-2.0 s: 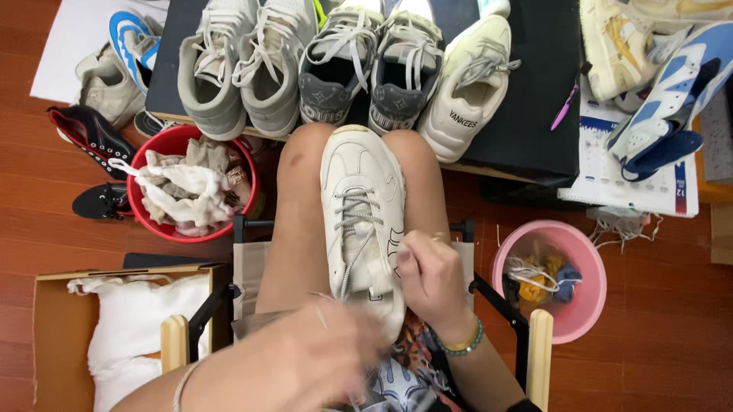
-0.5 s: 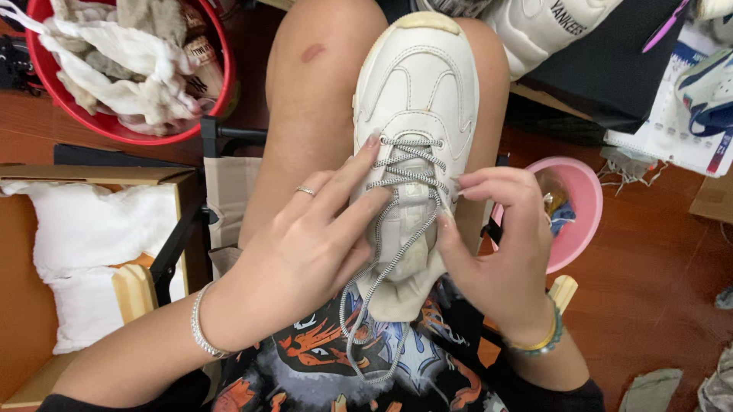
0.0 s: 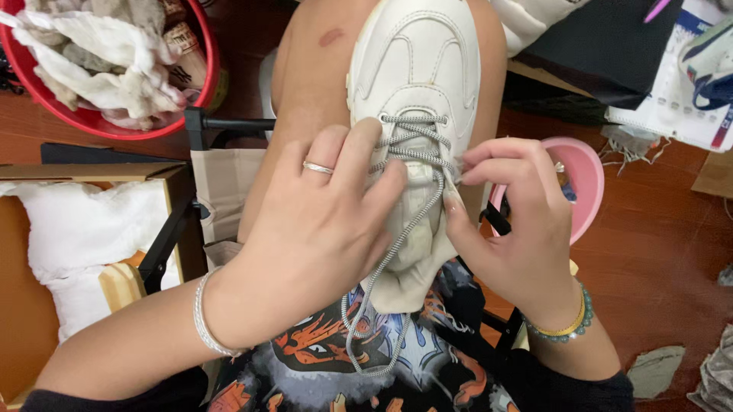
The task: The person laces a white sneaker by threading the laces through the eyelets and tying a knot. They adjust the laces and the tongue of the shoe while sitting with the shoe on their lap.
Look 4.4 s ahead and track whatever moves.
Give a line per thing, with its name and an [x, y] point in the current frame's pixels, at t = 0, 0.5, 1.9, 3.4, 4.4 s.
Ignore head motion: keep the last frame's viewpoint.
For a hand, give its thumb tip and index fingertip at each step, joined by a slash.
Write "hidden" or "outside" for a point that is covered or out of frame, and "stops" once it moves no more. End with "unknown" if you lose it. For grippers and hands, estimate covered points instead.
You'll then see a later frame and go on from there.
white sneaker: [410, 147] [417, 151] [411, 148] [414, 149] [441, 163]
grey striped shoelace: [412, 160] [418, 168] [408, 163] [412, 165] [450, 186]
left hand: [381, 226]/[393, 165] [379, 227]/[378, 204] [374, 213]/[326, 202] [376, 138]/[370, 170] [325, 157]/[305, 121]
right hand: [450, 201]/[475, 177] [450, 206]/[471, 189] [435, 206]/[445, 191] [433, 208]/[442, 188] [484, 237]/[480, 194]

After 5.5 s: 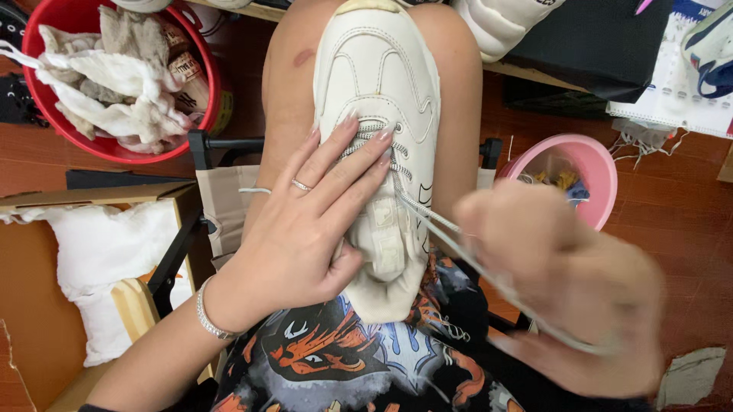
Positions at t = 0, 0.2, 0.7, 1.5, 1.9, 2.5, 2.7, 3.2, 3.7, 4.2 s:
grey striped shoelace: [403, 189] [401, 195] [407, 209] [374, 168] [368, 169] [371, 161] [372, 168] [375, 157] [365, 150] [371, 154]
left hand: [345, 250]/[381, 164] [343, 251]/[380, 166] [382, 244]/[400, 208] [372, 236]/[376, 223] [358, 391]/[349, 360] [340, 213]/[318, 189] [352, 205]/[325, 197] [310, 179]/[318, 141] [286, 165]/[263, 140] [261, 129]/[242, 149]
right hand: [491, 340]/[560, 332] [638, 390]/[696, 376] outside/[635, 401] [399, 231]/[421, 171] [406, 235]/[409, 195] [389, 196]/[400, 176] [393, 190]/[412, 177] [449, 143]/[464, 128] [478, 150]/[506, 97] [502, 147]/[511, 138]

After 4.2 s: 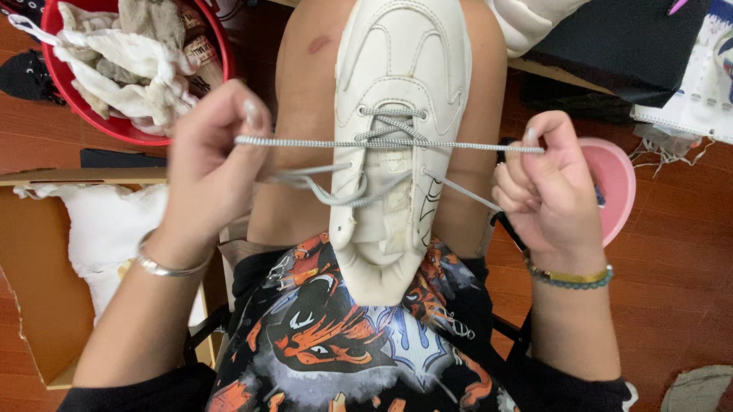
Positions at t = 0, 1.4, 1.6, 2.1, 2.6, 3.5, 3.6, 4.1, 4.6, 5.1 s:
white sneaker: [394, 137] [394, 137] [394, 137] [394, 137] [394, 137] [404, 143] [407, 144] [426, 141] [433, 157] [446, 149]
grey striped shoelace: [392, 142] [396, 150] [398, 145] [396, 137] [395, 141] [404, 141] [408, 133] [428, 133] [459, 176] [433, 147]
left hand: [281, 109]/[260, 130] [269, 144]/[246, 103] [279, 114]/[270, 44] [261, 95]/[290, 117] [298, 230]/[293, 234] [365, 152]/[353, 134] [360, 148]/[353, 128] [383, 154]/[391, 107] [393, 134]/[396, 122] [326, 112]/[351, 86]
right hand: [528, 141]/[539, 132] [521, 168]/[536, 183] [544, 150]/[545, 110] [556, 121]/[516, 168] [516, 200]/[515, 200] [420, 149]/[442, 135] [424, 137]/[445, 126] [463, 130]/[478, 113] [461, 135]/[476, 117] [492, 148]/[507, 110]

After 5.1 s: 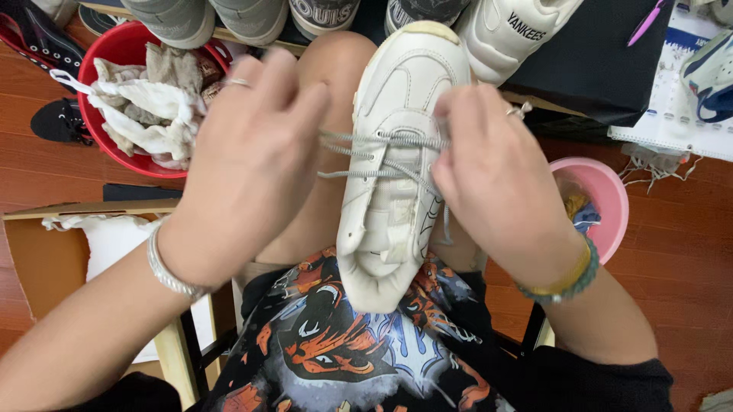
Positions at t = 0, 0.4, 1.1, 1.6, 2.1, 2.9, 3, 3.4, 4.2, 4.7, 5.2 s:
grey striped shoelace: [392, 151] [395, 138] [398, 147] [401, 180] [395, 154] [399, 148] [398, 148] [401, 146] [396, 158] [389, 140] [391, 137]
left hand: [298, 126]/[314, 102] [305, 110]/[286, 82] [325, 137]/[290, 154] [330, 173]/[286, 202] [275, 116]/[276, 71] [250, 154]/[217, 180] [247, 162]/[209, 193] [225, 145]/[193, 169] [205, 171]/[183, 213] [244, 126]/[234, 110] [339, 157]/[328, 135]
right hand: [449, 151]/[452, 115] [465, 132]/[520, 77] [445, 132]/[481, 136] [468, 197]/[481, 232] [522, 139]/[534, 112] [506, 175]/[537, 195] [502, 180]/[543, 196] [532, 165]/[570, 164] [514, 189]/[534, 199] [502, 148]/[546, 148] [425, 176]/[444, 153]

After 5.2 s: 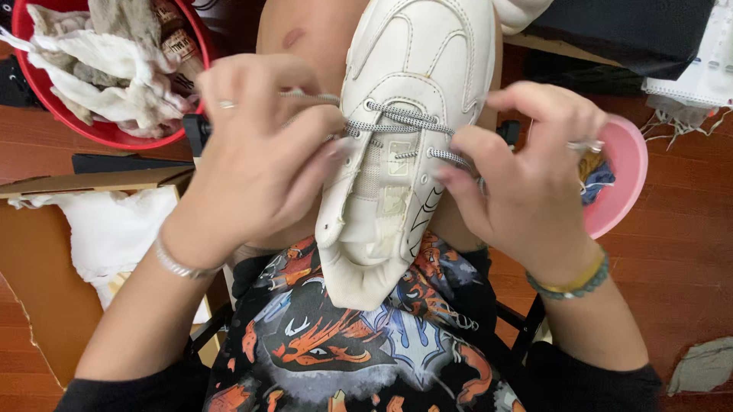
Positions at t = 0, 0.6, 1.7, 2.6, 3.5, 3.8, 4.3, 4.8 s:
white sneaker: [403, 137] [408, 139] [387, 142] [387, 142] [387, 142] [387, 142] [402, 150] [372, 144]
grey striped shoelace: [403, 124] [406, 127] [409, 133] [414, 264] [420, 292] [424, 287] [412, 256] [354, 200]
left hand: [340, 148]/[326, 123] [361, 154]/[365, 128] [370, 188]/[347, 155] [400, 342]/[407, 318] [367, 368]/[399, 339] [378, 339]/[382, 304] [352, 211]/[346, 147] [316, 226]/[305, 167]
right hand: [442, 169]/[466, 143] [466, 150]/[476, 157] [453, 175]/[473, 161] [467, 353]/[472, 331] outside outside/[718, 273] [430, 189]/[419, 180] [368, 193]/[363, 179]

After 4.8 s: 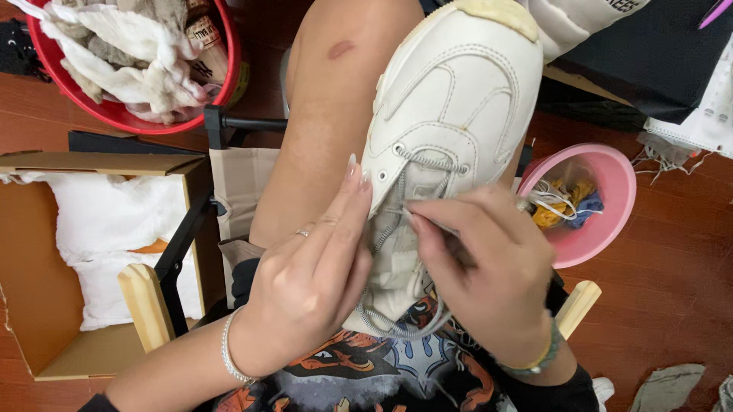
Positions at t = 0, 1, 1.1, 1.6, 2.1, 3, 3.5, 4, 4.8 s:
white sneaker: [435, 166] [447, 161] [445, 160] [449, 168] [442, 166] [447, 156] [453, 157] [434, 148] [425, 147]
grey striped shoelace: [401, 217] [416, 197] [413, 196] [448, 183] [439, 172] [412, 172] [415, 168] [424, 161] [423, 177]
left hand: [352, 237]/[353, 179] [375, 223]/[380, 167] [375, 225]/[376, 171] [381, 246]/[383, 203] [382, 235]/[375, 191] [388, 167]/[398, 130] [385, 180]/[392, 144] [371, 213]/[369, 179] [396, 145]/[368, 149]
right hand: [414, 211]/[415, 198] [446, 213]/[432, 180] [446, 211]/[431, 179] [438, 219]/[442, 198] [433, 199]/[438, 189] [421, 170]/[429, 160] [423, 165]/[430, 162] [413, 186]/[416, 176] [409, 175]/[436, 181]

